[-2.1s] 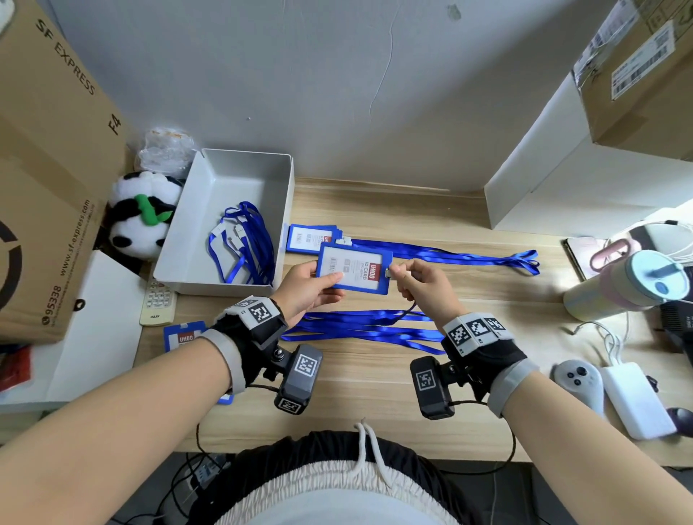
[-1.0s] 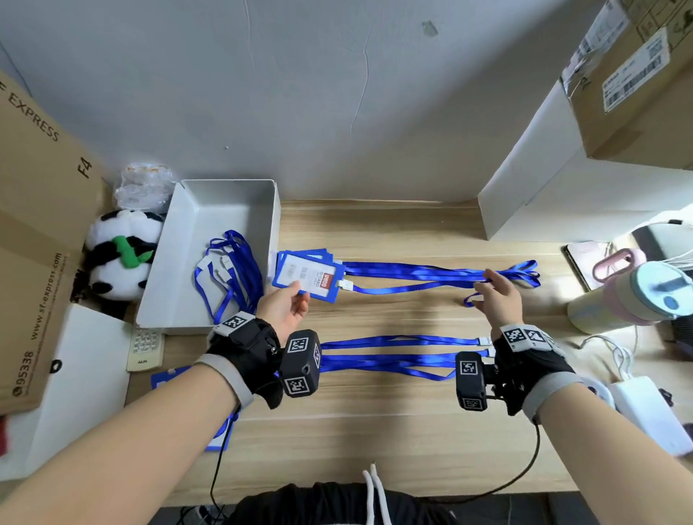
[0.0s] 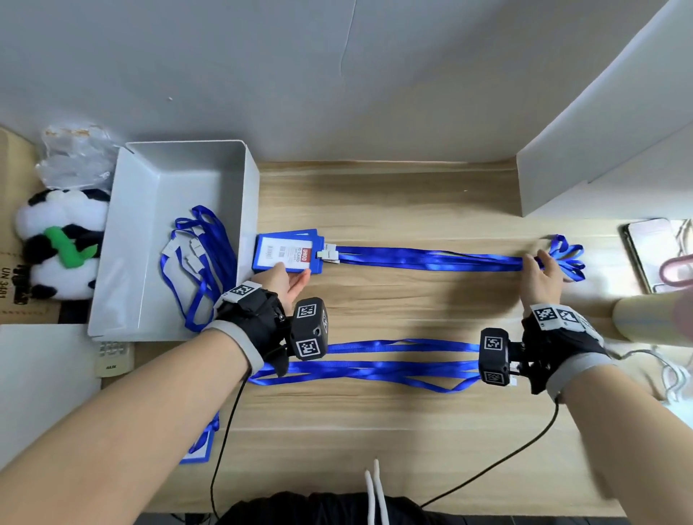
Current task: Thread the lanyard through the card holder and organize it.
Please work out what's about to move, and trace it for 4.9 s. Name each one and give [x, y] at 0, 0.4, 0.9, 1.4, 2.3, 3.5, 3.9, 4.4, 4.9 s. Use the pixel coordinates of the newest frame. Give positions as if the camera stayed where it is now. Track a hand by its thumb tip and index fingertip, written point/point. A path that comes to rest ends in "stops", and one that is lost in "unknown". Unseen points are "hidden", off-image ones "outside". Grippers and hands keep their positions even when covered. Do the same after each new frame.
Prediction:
blue card holder: [200, 442] [200, 442] [198, 432] [196, 421] [264, 376] [312, 322] [305, 324] [311, 365] [291, 332]
blue lanyard: [204, 435] [204, 435] [200, 433] [197, 430] [268, 390] [320, 323] [318, 320] [334, 323] [332, 358]
left hand: [286, 269]/[294, 267] [290, 277]/[296, 284] [251, 353]/[257, 356] [172, 397]/[186, 397] [255, 381]/[263, 359] [298, 317]/[311, 303] [291, 312]/[308, 299] [304, 360]/[319, 333] [275, 326]/[277, 305]
right hand: [525, 255]/[536, 251] [518, 275]/[520, 268] [356, 346]/[345, 349] [248, 407]/[242, 420] [284, 360]/[285, 360] [345, 309]/[340, 319] [343, 318]/[335, 318] [394, 275]/[369, 290] [382, 321]/[394, 305]

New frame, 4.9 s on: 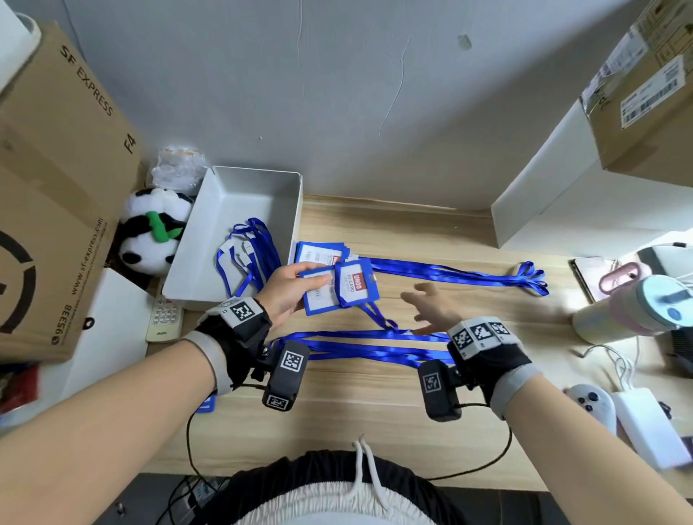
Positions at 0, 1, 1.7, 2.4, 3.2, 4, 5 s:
blue card holder: [339, 286] [353, 306] [343, 342] [339, 340] [334, 342] [342, 343] [333, 339]
blue lanyard: [368, 307] [385, 350] [397, 342] [391, 336] [382, 341] [390, 348] [392, 340]
left hand: [329, 278]/[329, 268] [343, 295]/[348, 286] [366, 307]/[363, 310] [362, 296]/[361, 306] [348, 300]/[348, 303] [345, 322]/[351, 313] [353, 312]/[358, 319]
right hand: [402, 293]/[408, 289] [392, 272]/[366, 284] [374, 292]/[370, 297] [365, 289]/[368, 294] [356, 289]/[356, 297] [374, 296]/[373, 309] [373, 294]/[375, 298]

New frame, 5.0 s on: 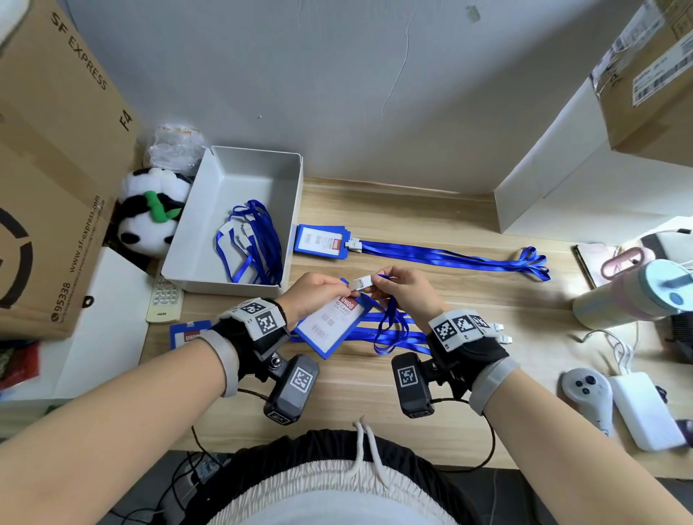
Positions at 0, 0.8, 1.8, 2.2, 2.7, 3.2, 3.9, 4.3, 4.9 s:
blue card holder: [332, 319] [319, 317] [258, 327] [235, 327] [272, 341] [343, 349] [369, 347] [367, 335] [355, 302]
blue lanyard: [392, 323] [385, 313] [285, 190] [249, 214] [260, 241] stops
blue lanyard: hidden hidden hidden hidden [330, 332] [330, 332] [423, 354] [418, 369] [412, 317]
left hand: [353, 294]/[358, 300] [340, 286]/[340, 294] [275, 298]/[273, 305] [247, 297]/[248, 299] [285, 323]/[289, 315] [350, 337]/[360, 334] [374, 333]/[387, 332] [375, 318]/[387, 319] [371, 273]/[378, 281]
right hand: [373, 276]/[375, 280] [372, 315]/[377, 312] [280, 160]/[269, 152] [254, 196]/[240, 184] [350, 263]/[340, 264] [443, 354]/[441, 356] [493, 343]/[488, 362] [479, 359]/[483, 381] [406, 258]/[408, 271]

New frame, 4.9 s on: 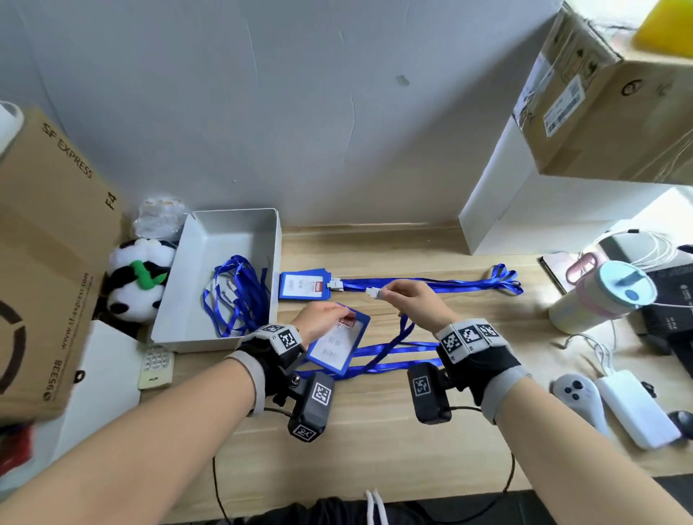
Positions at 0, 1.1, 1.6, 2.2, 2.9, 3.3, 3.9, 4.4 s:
blue card holder: [338, 340] [314, 335] [333, 327] [342, 333] [324, 337] [329, 341] stops
blue lanyard: [390, 346] [364, 349] [366, 346] [370, 349] [372, 345] [377, 348] stops
left hand: [349, 310]/[357, 317] [330, 297]/[328, 304] [336, 296]/[337, 308] [335, 305]/[340, 307] [333, 317]/[324, 300] [337, 317]/[340, 315] stops
right hand: [378, 291]/[382, 303] [340, 295]/[337, 304] [338, 294]/[339, 302] [344, 297]/[344, 300] [358, 291]/[356, 298] [350, 309]/[358, 313] [345, 312]/[347, 319] [350, 298]/[346, 310]

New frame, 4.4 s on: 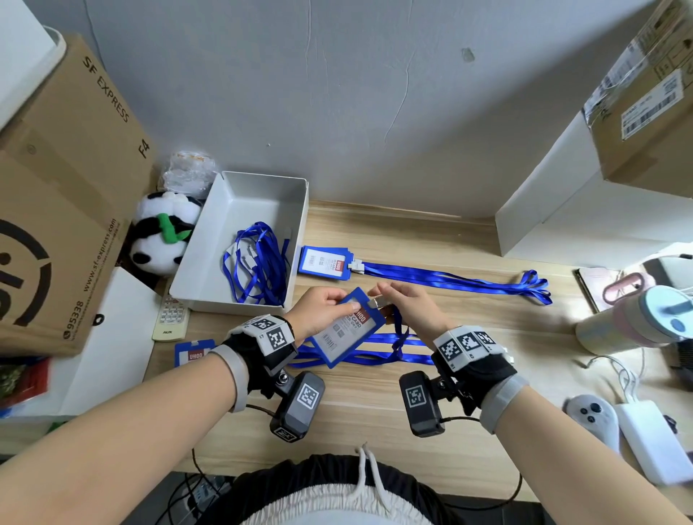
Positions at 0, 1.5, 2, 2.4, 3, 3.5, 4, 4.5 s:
blue card holder: [345, 327] [351, 331] [354, 294] [342, 265] [312, 231] [322, 264] [325, 257] [326, 258]
blue lanyard: [398, 342] [396, 344] [404, 339] [411, 333] [451, 268] [452, 301] [457, 273] [449, 273]
left hand: [359, 302]/[362, 302] [374, 313]/[372, 312] [333, 285]/[336, 287] [318, 255]/[322, 260] [303, 237]/[300, 239] [314, 269]/[319, 269] [326, 272]/[329, 268] [323, 269]/[330, 272]
right hand: [375, 284]/[370, 295] [372, 287]/[379, 305] [390, 277]/[389, 289] [393, 304]/[400, 304] [530, 297]/[532, 301] [515, 309]/[514, 306] [513, 285]/[524, 274] [503, 278]/[509, 283]

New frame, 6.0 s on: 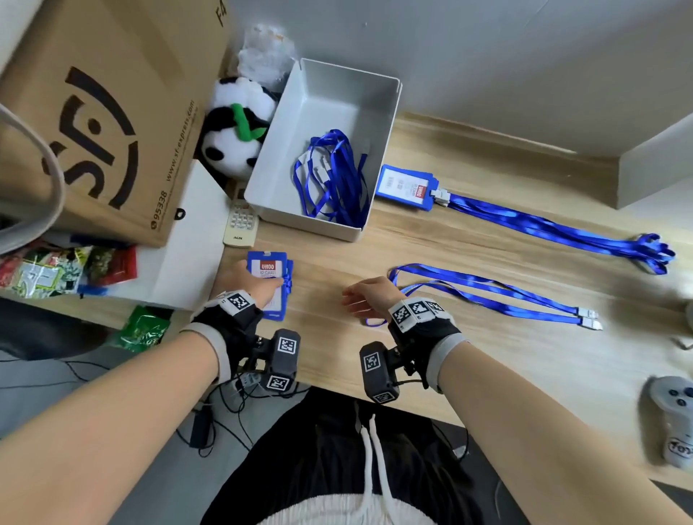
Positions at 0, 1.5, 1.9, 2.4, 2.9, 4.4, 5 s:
blue card holder: [267, 284] [480, 245] [506, 273] [495, 223] [479, 239] [471, 259] [467, 273]
blue lanyard: [285, 279] [500, 240] [523, 213] [492, 250] [508, 271] [518, 275] [513, 286]
left hand: [290, 282]/[279, 272] [457, 222]/[466, 218] [486, 270]/[501, 234] [460, 217]/[469, 201] [446, 230]/[464, 217] [452, 250]/[462, 239] [481, 246]/[476, 249]
right hand: [350, 291]/[343, 297] [515, 233]/[509, 240] [562, 194]/[556, 201] [494, 255]/[486, 278] [493, 276]/[510, 294] [514, 224]/[518, 238] [495, 237]/[498, 245]

